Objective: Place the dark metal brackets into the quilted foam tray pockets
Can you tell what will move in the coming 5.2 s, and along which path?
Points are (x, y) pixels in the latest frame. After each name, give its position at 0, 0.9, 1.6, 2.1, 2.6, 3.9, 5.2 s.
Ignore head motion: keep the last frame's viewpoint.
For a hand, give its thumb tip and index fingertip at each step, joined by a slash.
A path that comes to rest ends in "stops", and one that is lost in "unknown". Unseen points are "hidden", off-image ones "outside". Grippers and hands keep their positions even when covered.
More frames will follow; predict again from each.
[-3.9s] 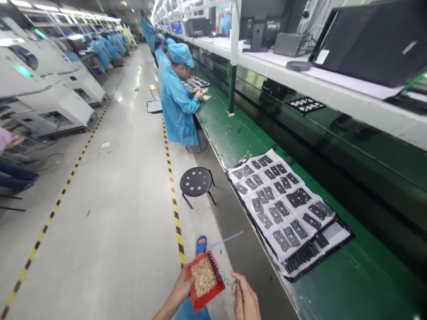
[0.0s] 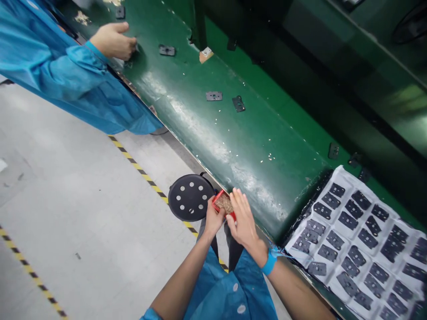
red plastic bin of small beige parts: (224, 204) (221, 201) (209, 188) (204, 182) (198, 176) (211, 189) (213, 208)
left hand: (225, 206)/(217, 196) (218, 202)/(213, 189) (205, 189)/(200, 178) (199, 184)/(194, 174) (195, 179)/(191, 169) (206, 188)/(203, 178) (212, 206)/(211, 196)
right hand: (227, 212)/(231, 192) (258, 166)/(270, 151) (223, 143)/(230, 124) (211, 120)/(218, 102) (193, 169)/(189, 148) (215, 190)/(224, 172) (231, 227)/(220, 236)

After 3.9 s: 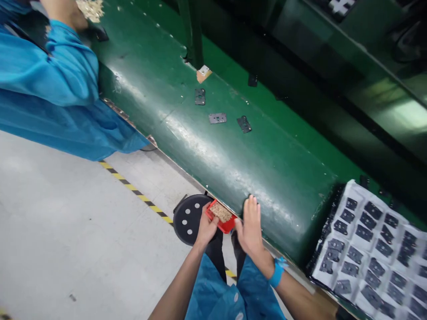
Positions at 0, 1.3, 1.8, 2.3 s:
red plastic bin of small beige parts: (222, 216) (229, 238) (272, 246) (313, 215)
left hand: (217, 216)/(211, 204) (228, 238)/(223, 223) (248, 227)/(247, 211) (292, 197)/(284, 182)
right hand: (231, 223)/(240, 204) (261, 273)/(250, 283) (325, 260)/(319, 245) (366, 232)/(359, 220)

